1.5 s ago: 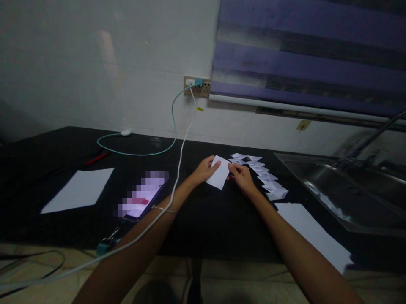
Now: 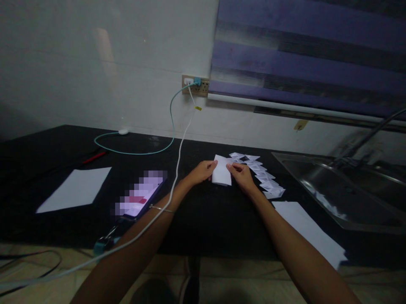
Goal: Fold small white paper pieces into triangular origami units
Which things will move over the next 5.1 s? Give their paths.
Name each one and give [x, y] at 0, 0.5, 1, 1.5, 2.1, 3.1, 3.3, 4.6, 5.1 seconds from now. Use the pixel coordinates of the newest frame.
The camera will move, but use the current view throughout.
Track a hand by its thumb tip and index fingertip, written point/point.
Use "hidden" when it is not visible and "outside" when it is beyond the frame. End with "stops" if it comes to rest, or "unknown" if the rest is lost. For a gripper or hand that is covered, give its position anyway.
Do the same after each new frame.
folded white paper piece: [222, 171] [225, 168] [228, 162] [223, 165] [222, 169] [224, 168] [223, 169] [222, 175] [222, 180]
left hand: [220, 163]/[217, 174] [221, 167]/[215, 180] [221, 165]/[214, 180] [217, 164]/[217, 161] [214, 165]/[218, 165] [218, 157]/[223, 169] [224, 164]/[220, 176] [222, 164]/[218, 176] [225, 169]/[219, 180]
right hand: [226, 165]/[230, 174] [230, 163]/[233, 172] [233, 160]/[233, 167] [227, 167]/[227, 168] [229, 166]/[228, 163] [231, 166]/[230, 163] [230, 165]/[229, 161] [222, 168]/[224, 174] [221, 170]/[223, 178]

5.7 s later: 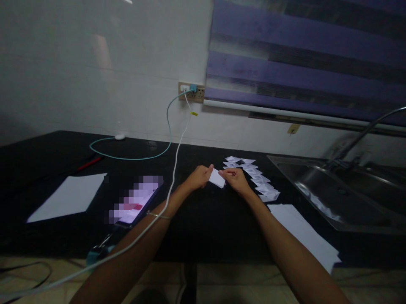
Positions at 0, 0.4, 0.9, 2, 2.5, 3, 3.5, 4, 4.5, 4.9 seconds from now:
folded white paper piece: [217, 178] [215, 182] [216, 174] [220, 170] [221, 173] [222, 174] [225, 171] [224, 167] [220, 166] [220, 167]
left hand: [215, 166]/[208, 183] [217, 168]/[211, 179] [216, 164]/[212, 174] [217, 171]/[214, 172] [220, 172]/[218, 177] [220, 173]/[216, 181] [221, 171]/[216, 180] [220, 169]/[215, 178] [217, 165]/[213, 174] [212, 160]/[211, 176]
right hand: [219, 172]/[221, 179] [217, 175]/[218, 181] [209, 185]/[212, 167] [222, 169]/[221, 171] [223, 166]/[223, 169] [222, 167]/[223, 169] [223, 166]/[232, 163] [218, 170]/[223, 163] [225, 164]/[224, 170] [225, 166]/[222, 172]

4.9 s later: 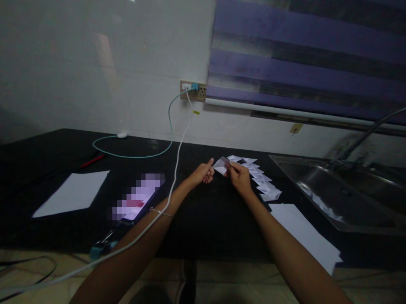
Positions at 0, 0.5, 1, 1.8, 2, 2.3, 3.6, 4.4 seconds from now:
folded white paper piece: [221, 165] [217, 170] [219, 176] stops
left hand: [214, 159]/[212, 175] [213, 166]/[213, 169] [220, 165]/[216, 176] [216, 168]/[217, 173] [216, 167]/[216, 171] [213, 166]/[213, 171] [199, 171]/[189, 164] [217, 166]/[214, 176]
right hand: [227, 165]/[223, 171] [217, 174]/[218, 160] [220, 168]/[221, 166] [220, 171]/[217, 169] [220, 170]/[218, 166] [217, 174]/[213, 172] [216, 175]/[218, 174] [217, 174]/[219, 172]

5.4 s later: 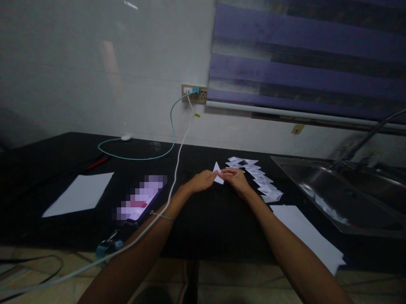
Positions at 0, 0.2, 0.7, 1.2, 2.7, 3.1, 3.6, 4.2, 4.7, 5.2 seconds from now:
left hand: [220, 172]/[214, 184] [219, 169]/[214, 181] [218, 167]/[215, 177] [217, 166]/[214, 179] [218, 169]/[217, 176] [219, 174]/[216, 181] stops
right hand: [218, 175]/[220, 173] [219, 173]/[219, 172] [220, 172]/[218, 169] [219, 173]/[218, 170] [220, 171]/[218, 161] [220, 173]/[218, 165] [222, 172]/[221, 166] [216, 178]/[215, 174] [218, 176]/[216, 169] [221, 171]/[221, 173]

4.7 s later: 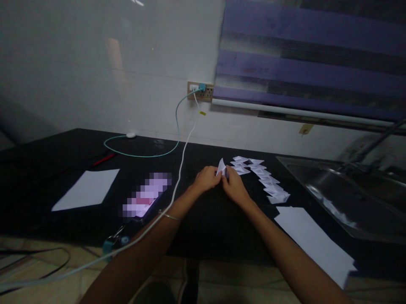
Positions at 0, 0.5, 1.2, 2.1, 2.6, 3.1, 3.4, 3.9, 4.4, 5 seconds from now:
left hand: [221, 172]/[220, 178] [224, 172]/[221, 179] [224, 170]/[223, 177] [223, 162]/[220, 172] [224, 164]/[222, 171] [223, 158]/[222, 174] [219, 155]/[218, 167] [218, 156]/[214, 166] [219, 160]/[219, 161] [220, 165]/[220, 165]
right hand: [223, 175]/[221, 169] [226, 171]/[227, 173] [226, 172]/[226, 164] [223, 167]/[223, 169] [219, 171]/[220, 176] [221, 168]/[217, 179] [220, 169]/[219, 180] [226, 167]/[227, 175] [230, 165]/[230, 166] [232, 164]/[231, 166]

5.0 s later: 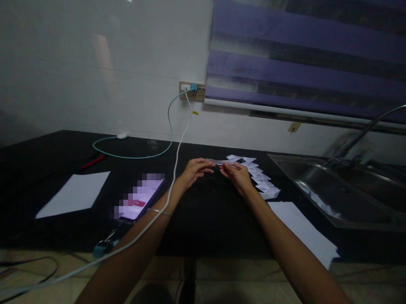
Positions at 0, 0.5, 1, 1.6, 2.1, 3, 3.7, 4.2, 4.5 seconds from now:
left hand: [213, 164]/[213, 164] [215, 162]/[216, 166] [214, 162]/[216, 162] [218, 164]/[216, 162] [215, 158]/[220, 172] [209, 155]/[210, 162] [211, 155]/[207, 167] [213, 158]/[209, 167] [210, 155]/[212, 165]
right hand: [224, 163]/[223, 165] [223, 164]/[222, 165] [225, 164]/[228, 160] [224, 164]/[228, 163] [225, 163]/[226, 163] [227, 161]/[221, 162] [219, 173]/[219, 168] [220, 171]/[221, 169] [222, 170]/[224, 168]

